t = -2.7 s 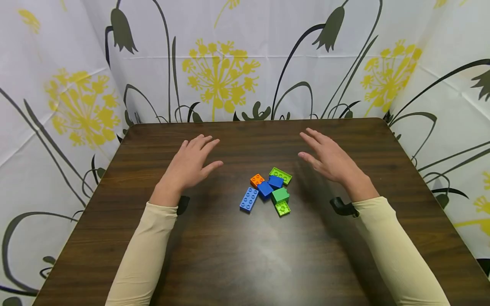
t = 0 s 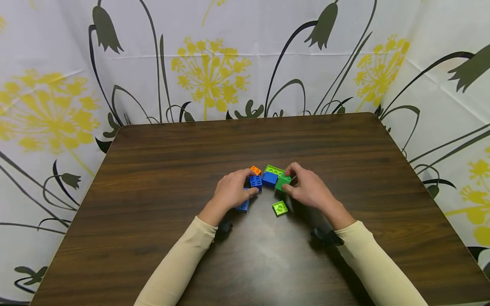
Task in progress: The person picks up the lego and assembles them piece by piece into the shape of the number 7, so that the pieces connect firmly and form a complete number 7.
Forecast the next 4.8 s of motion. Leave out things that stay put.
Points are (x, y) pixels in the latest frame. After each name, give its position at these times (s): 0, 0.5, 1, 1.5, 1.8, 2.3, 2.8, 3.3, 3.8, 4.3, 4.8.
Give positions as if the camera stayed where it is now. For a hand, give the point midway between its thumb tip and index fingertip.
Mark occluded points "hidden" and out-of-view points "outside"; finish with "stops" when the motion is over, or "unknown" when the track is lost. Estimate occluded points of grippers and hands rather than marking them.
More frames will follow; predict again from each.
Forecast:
green square brick: (283, 184) (265, 175) (255, 179) stops
dark blue square brick: (269, 179) (269, 179) (269, 179) (269, 179) (269, 179) (269, 179) (269, 179) (269, 179) (270, 181) (274, 179) (280, 173)
right hand: (274, 181) (255, 173) (245, 178) (245, 178) (245, 178) (245, 178) (245, 178) (247, 177) (258, 179) (261, 175) (267, 170)

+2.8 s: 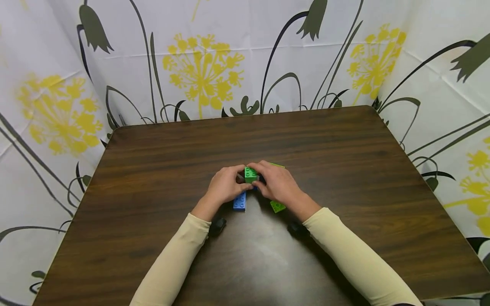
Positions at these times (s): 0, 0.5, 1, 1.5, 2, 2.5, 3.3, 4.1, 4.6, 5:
dark blue square brick: (263, 177) (263, 177) (266, 176) (269, 174) (275, 168) (271, 161) (252, 166) stops
right hand: (241, 174) (243, 174) (255, 175) (258, 171) (264, 165) (260, 160) (241, 165) stops

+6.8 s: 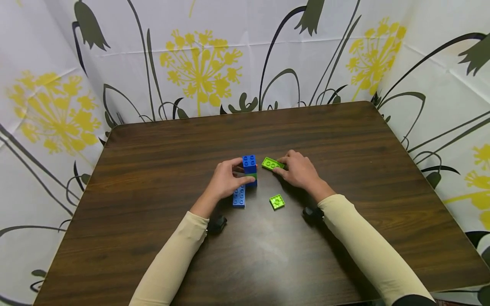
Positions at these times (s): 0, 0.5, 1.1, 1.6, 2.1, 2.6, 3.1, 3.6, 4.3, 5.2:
long lime green plate: (273, 165) (279, 165) (268, 157) (258, 151) (244, 154) (242, 159) (242, 160) (242, 159) (242, 160) (238, 161)
right hand: (266, 166) (272, 167) (262, 160) (256, 150) (243, 156) (240, 161) (239, 162) (240, 163) (239, 163) (249, 165)

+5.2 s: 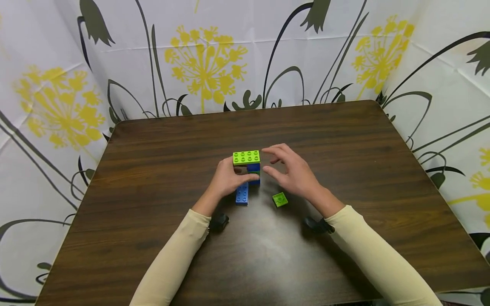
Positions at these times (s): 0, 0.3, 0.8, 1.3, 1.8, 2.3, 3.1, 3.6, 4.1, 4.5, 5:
small lime green square plate: (279, 199) (278, 198) (269, 199) (243, 195) (219, 173) (225, 160) (226, 159) (226, 161) stops
long light blue brick: (242, 194) (242, 194) (242, 194) (242, 194) (239, 193) (262, 198) (251, 159) (234, 150) (231, 153) stops
left hand: (246, 167) (234, 170) (227, 193) (233, 192) (212, 169) (215, 153) (216, 151) (214, 149) (213, 148) (216, 150) (217, 150)
right hand: (253, 162) (264, 196) (255, 199) (231, 196) (231, 201) (253, 204) (249, 165) (232, 152) (228, 153) (229, 152) (231, 144)

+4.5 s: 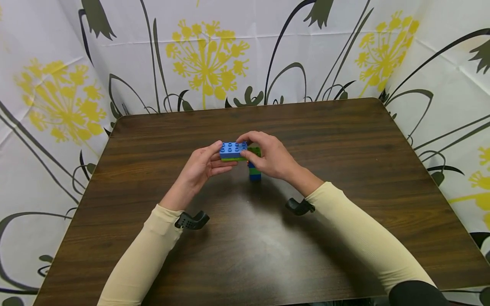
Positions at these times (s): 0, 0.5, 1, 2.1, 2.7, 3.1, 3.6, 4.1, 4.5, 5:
orange square brick: hidden hidden (249, 163) (249, 163) (249, 163) (249, 163) (257, 162) (264, 162) (269, 161) (276, 167)
right hand: (231, 149) (233, 140) (232, 144) (232, 145) (233, 146) (232, 145) (247, 151) (251, 164) (257, 164) (266, 168)

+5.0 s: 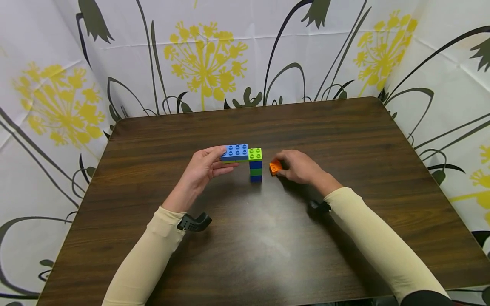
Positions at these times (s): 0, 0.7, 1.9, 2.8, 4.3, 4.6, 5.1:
orange square brick: (276, 167) (280, 156) (258, 150) stops
right hand: (265, 168) (269, 157) (247, 153) stops

